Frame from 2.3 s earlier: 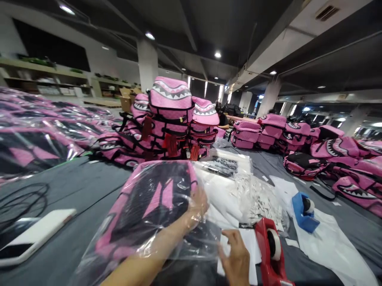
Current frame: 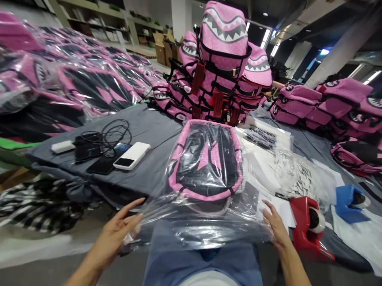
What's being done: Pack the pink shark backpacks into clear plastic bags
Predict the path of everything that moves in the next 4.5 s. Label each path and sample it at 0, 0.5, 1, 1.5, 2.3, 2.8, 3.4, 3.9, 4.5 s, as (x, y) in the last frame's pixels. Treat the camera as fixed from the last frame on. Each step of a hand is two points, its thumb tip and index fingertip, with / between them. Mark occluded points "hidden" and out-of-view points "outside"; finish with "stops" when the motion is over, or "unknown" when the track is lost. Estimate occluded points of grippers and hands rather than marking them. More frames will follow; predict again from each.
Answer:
clear plastic bag: (204, 183) (205, 179) (204, 173) (204, 177) (207, 171) (205, 169) hidden hidden (205, 167)
strip of clear tape: hidden hidden hidden hidden hidden (330, 257) (325, 247) (276, 215) (227, 183)
left hand: (146, 216)/(147, 205) (150, 218)/(148, 213) unknown
right hand: (263, 209)/(262, 206) (268, 221)/(272, 222) (266, 199)/(264, 204) (266, 199)/(264, 202) (268, 199)/(264, 205) (335, 248)/(334, 254) (330, 250)/(329, 256) (278, 228)/(275, 239) (224, 190)/(229, 182)

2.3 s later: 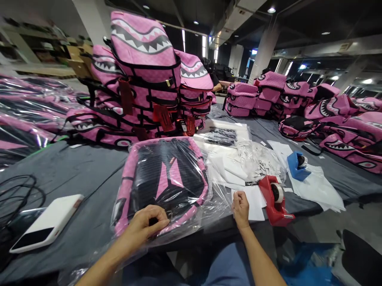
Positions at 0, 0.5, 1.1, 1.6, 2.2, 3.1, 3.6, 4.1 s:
strip of clear tape: hidden (289, 216) (285, 209) (244, 203) (191, 196) hidden hidden hidden
strip of clear tape: hidden hidden hidden hidden hidden hidden (285, 207) (279, 235)
right hand: (235, 192)/(235, 198) (290, 207)/(292, 211) (288, 209)/(290, 214) (246, 216)/(248, 226) (190, 205)/(193, 195) (250, 201)/(253, 203) (286, 206)/(287, 210) (281, 227)/(287, 237)

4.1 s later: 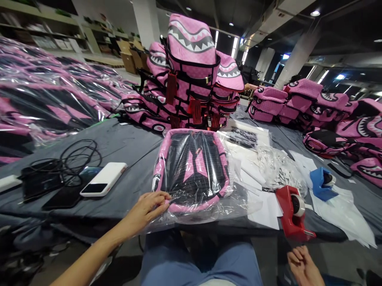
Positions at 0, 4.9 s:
right hand: (299, 243)/(304, 255) (269, 170)/(272, 173)

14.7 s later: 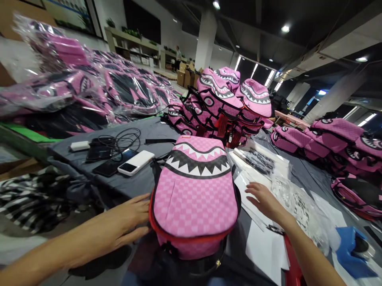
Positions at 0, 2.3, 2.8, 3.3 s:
pink shark backpack: (195, 191) hidden (203, 192) (203, 187)
right hand: (247, 195)/(242, 195) (244, 168)/(239, 176) (204, 245)/(199, 245) (201, 222)/(203, 217)

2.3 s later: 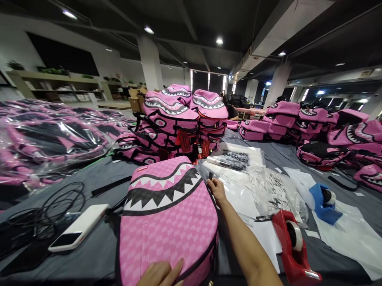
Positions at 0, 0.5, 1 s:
right hand: (211, 175)/(211, 184) (183, 283)/outside (176, 257)/(177, 250)

